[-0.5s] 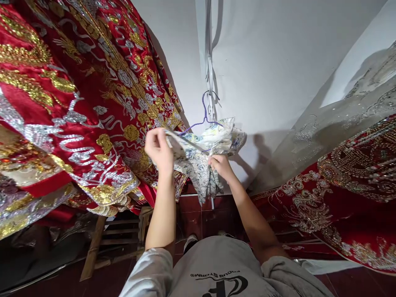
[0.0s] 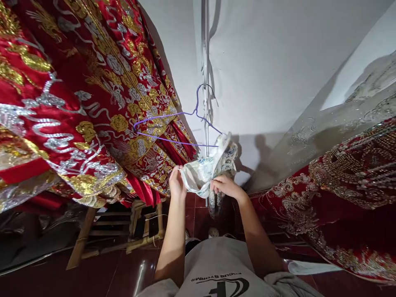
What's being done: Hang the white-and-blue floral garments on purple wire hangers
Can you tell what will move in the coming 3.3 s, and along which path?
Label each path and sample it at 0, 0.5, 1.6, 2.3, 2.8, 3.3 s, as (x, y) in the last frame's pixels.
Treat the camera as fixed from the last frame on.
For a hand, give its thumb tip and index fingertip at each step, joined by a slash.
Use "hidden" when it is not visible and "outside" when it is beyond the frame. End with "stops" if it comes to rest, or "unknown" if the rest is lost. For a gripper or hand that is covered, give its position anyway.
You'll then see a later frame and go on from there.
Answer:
white-and-blue floral garment: (212, 172) (214, 194) (190, 183) (215, 156) (216, 158) (222, 163)
purple wire hanger: (189, 126) (189, 126) (189, 126) (203, 122) (204, 124) (207, 127)
left hand: (177, 165)/(179, 169) (214, 172)/(214, 155) (162, 176)/(151, 187) (167, 138)/(167, 127) (171, 144)/(177, 141) (176, 158)/(181, 157)
right hand: (210, 181)/(213, 191) (210, 169)/(211, 174) (209, 137)/(210, 135) (229, 135)/(239, 138) (232, 134)/(235, 134) unknown

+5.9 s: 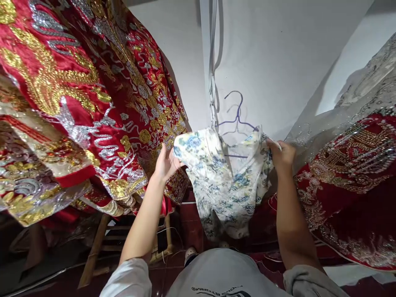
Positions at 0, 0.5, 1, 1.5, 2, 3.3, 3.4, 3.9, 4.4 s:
white-and-blue floral garment: (223, 180) (213, 173) (202, 166) (222, 162) (222, 164) (225, 194) (225, 194) (231, 191) (212, 176)
purple wire hanger: (237, 134) (217, 135) stops
left hand: (166, 141)/(186, 145) (192, 175)/(188, 181) (181, 176)/(178, 174) (221, 185)/(222, 189) (222, 175)/(224, 172) (227, 174)/(228, 177) (225, 174)/(226, 175) (216, 193)/(217, 194) (177, 162)/(179, 167)
right hand: (266, 140)/(274, 152) (244, 159)/(250, 155) (209, 170)/(211, 180) (220, 166)/(224, 178) (221, 134)/(221, 143) (223, 172)/(222, 180) (223, 177)/(222, 181) (231, 153)/(227, 149) (231, 154)/(234, 159)

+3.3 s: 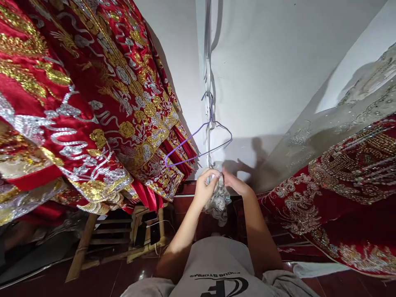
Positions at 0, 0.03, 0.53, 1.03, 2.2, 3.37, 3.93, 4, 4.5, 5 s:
white-and-blue floral garment: (217, 196) (218, 197) (224, 193) (205, 176) (208, 179) (232, 173) (209, 234) (208, 243) (193, 189) (213, 173)
purple wire hanger: (203, 140) (203, 140) (203, 140) (203, 140) (217, 138) (217, 122) (207, 183) (208, 191) (193, 150) (203, 134)
left hand: (220, 175)/(222, 177) (219, 175)/(220, 176) (208, 194)/(210, 194) (167, 160)/(169, 165) (188, 140)/(196, 131) (211, 116)/(214, 108) (212, 158)/(204, 167) (211, 164)/(202, 174) (182, 131)/(186, 125) (195, 131)/(199, 125)
right hand: (217, 172)/(216, 180) (216, 178)/(215, 182) (226, 152)/(222, 148) (226, 153)/(229, 158) (227, 163)/(224, 159) (252, 157)/(247, 137) (219, 167)/(214, 150) (216, 161)/(213, 142) (210, 135)/(212, 142) (221, 121)/(223, 130)

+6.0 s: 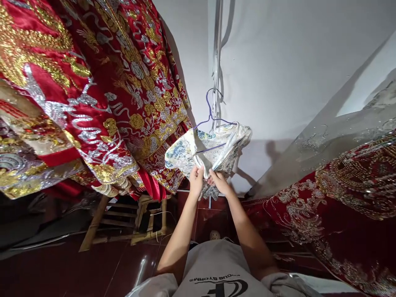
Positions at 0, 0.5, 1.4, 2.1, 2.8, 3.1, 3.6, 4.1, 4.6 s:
white-and-blue floral garment: (207, 157) (207, 161) (209, 159) (205, 156) (218, 184) (213, 196) (200, 189) (206, 169) (216, 169)
left hand: (204, 166)/(204, 170) (211, 184)/(210, 182) (213, 180)/(210, 185) (166, 122)/(167, 125) (205, 164)/(206, 168) (215, 170)/(216, 168) (192, 187)/(185, 194) (180, 153)/(176, 157) (184, 135)/(190, 133)
right hand: (209, 169)/(208, 182) (208, 174)/(210, 186) (212, 129)/(209, 139) (210, 155)/(209, 163) (220, 172)/(217, 180) (212, 179)/(207, 177) (213, 159)/(211, 152) (236, 150)/(236, 154) (248, 151)/(266, 130)

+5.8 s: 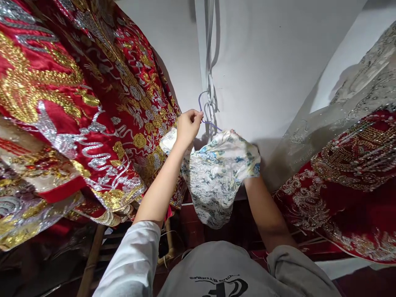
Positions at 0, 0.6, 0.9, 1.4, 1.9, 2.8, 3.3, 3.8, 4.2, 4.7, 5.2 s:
white-and-blue floral garment: (215, 173) (225, 201) (244, 221) (224, 189) (207, 164) (221, 169) (214, 163) (209, 163) (217, 163) (219, 166) (213, 167)
purple wire hanger: (206, 128) (215, 157) (257, 160) (235, 145) (223, 134) (219, 138) stops
left hand: (201, 113)/(200, 121) (217, 138)/(214, 150) (260, 134)/(254, 148) (236, 115)/(232, 124) (229, 103)/(226, 113) (203, 159)/(202, 158) (210, 180)/(211, 179) (215, 182)/(215, 180) (219, 184)/(219, 189) (224, 191)/(224, 195) (231, 193)/(228, 198)
right hand: (222, 142)/(221, 132) (221, 169)/(220, 167) (240, 150)/(238, 148) (241, 136)/(241, 139) (231, 128)/(234, 135) (228, 169)/(227, 169) (217, 163)/(217, 170) (215, 173)/(216, 183) (218, 178)/(221, 184) (222, 186)/(223, 193) (219, 136)/(214, 144)

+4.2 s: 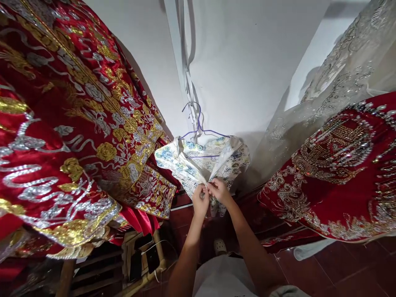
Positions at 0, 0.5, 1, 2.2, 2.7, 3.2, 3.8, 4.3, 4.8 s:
white-and-blue floral garment: (204, 167) (207, 170) (200, 173) (203, 176) (213, 175) (216, 202) (209, 195) (202, 185) (214, 176)
purple wire hanger: (201, 141) (201, 141) (201, 141) (201, 141) (201, 141) (201, 141) (201, 141) (201, 141) (215, 142)
left hand: (208, 189)/(208, 194) (214, 196)/(214, 200) (221, 197)/(219, 202) (150, 158)/(154, 158) (164, 180)/(166, 183) (214, 182)/(216, 185) (201, 206)/(195, 212) (170, 179)/(168, 178) (174, 155)/(178, 152)
right hand: (206, 183)/(210, 189) (211, 192)/(213, 199) (203, 141)/(199, 149) (215, 177)/(216, 185) (213, 185)/(213, 192) (218, 177)/(214, 189) (215, 157)/(211, 154) (218, 156)/(218, 154) (236, 153)/(239, 136)

